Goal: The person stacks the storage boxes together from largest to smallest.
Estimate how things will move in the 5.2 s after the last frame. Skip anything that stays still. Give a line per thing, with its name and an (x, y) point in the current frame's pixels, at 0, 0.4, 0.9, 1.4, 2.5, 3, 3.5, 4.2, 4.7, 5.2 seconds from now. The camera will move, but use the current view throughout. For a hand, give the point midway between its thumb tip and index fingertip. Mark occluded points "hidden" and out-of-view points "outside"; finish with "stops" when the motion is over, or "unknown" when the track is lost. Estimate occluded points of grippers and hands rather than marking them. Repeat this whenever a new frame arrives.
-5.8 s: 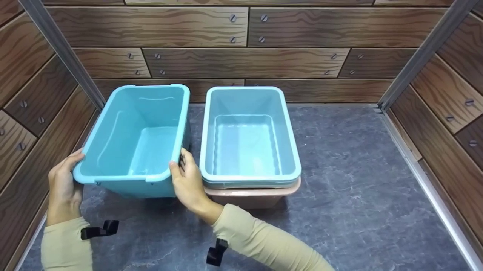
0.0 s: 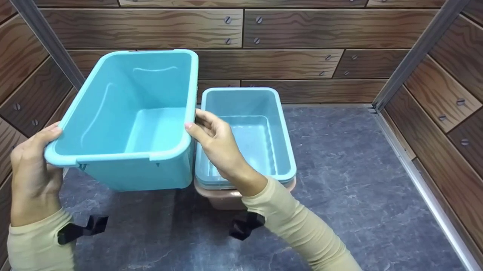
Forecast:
turquoise plastic storage box: (130, 120) (130, 118) (129, 116) (129, 113) (133, 112) (141, 111) (147, 111) (159, 109) (165, 108) (169, 109)
left hand: (76, 128) (75, 127) (72, 123) (72, 121) (73, 115) (83, 114) (90, 113) (103, 110) (109, 108) (113, 108)
right hand: (197, 122) (198, 119) (199, 116) (202, 114) (208, 110) (215, 109) (221, 108) (232, 105) (237, 104) (241, 104)

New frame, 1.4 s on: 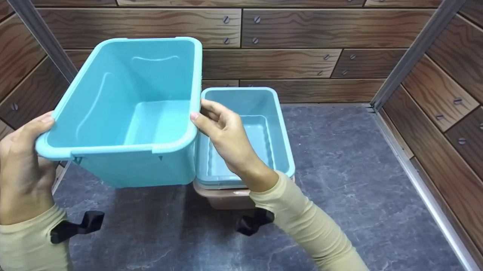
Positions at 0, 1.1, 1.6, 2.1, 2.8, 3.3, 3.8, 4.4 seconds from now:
turquoise plastic storage box: (128, 113) (132, 111) (139, 111) (145, 110) (158, 109) (163, 108) (167, 109) (176, 108)
left hand: (70, 121) (71, 115) (81, 114) (88, 112) (101, 110) (107, 107) (112, 108) (122, 106)
right hand: (200, 113) (206, 109) (214, 108) (219, 107) (230, 104) (235, 103) (240, 104) (247, 103)

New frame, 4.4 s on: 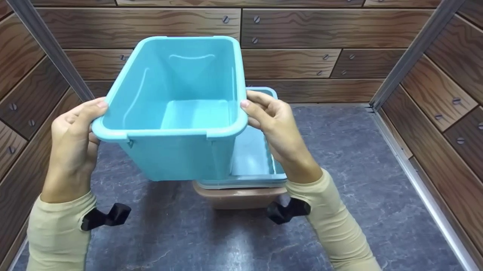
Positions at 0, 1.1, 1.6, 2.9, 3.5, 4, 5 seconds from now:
turquoise plastic storage box: (176, 108) (189, 107) (197, 107) (214, 105) (220, 105) (229, 104) (240, 105)
left hand: (122, 106) (134, 106) (141, 106) (160, 104) (166, 104) (176, 103) (189, 104)
right hand: (247, 102) (259, 102) (267, 102) (283, 102) (287, 102) (294, 101) (303, 101)

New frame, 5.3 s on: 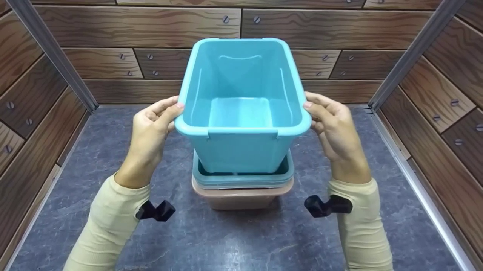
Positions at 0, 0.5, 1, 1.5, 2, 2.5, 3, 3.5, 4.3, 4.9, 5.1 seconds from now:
turquoise plastic storage box: (242, 105) (243, 109) (242, 112) (242, 114) (243, 116) (243, 118) (242, 120) (242, 122) (242, 124) stops
left hand: (192, 107) (193, 112) (196, 116) (197, 119) (199, 124) (200, 129) (201, 134) (203, 138) (203, 142) stops
right hand: (304, 104) (303, 110) (301, 114) (300, 116) (300, 120) (299, 124) (296, 127) (294, 131) (293, 136) stops

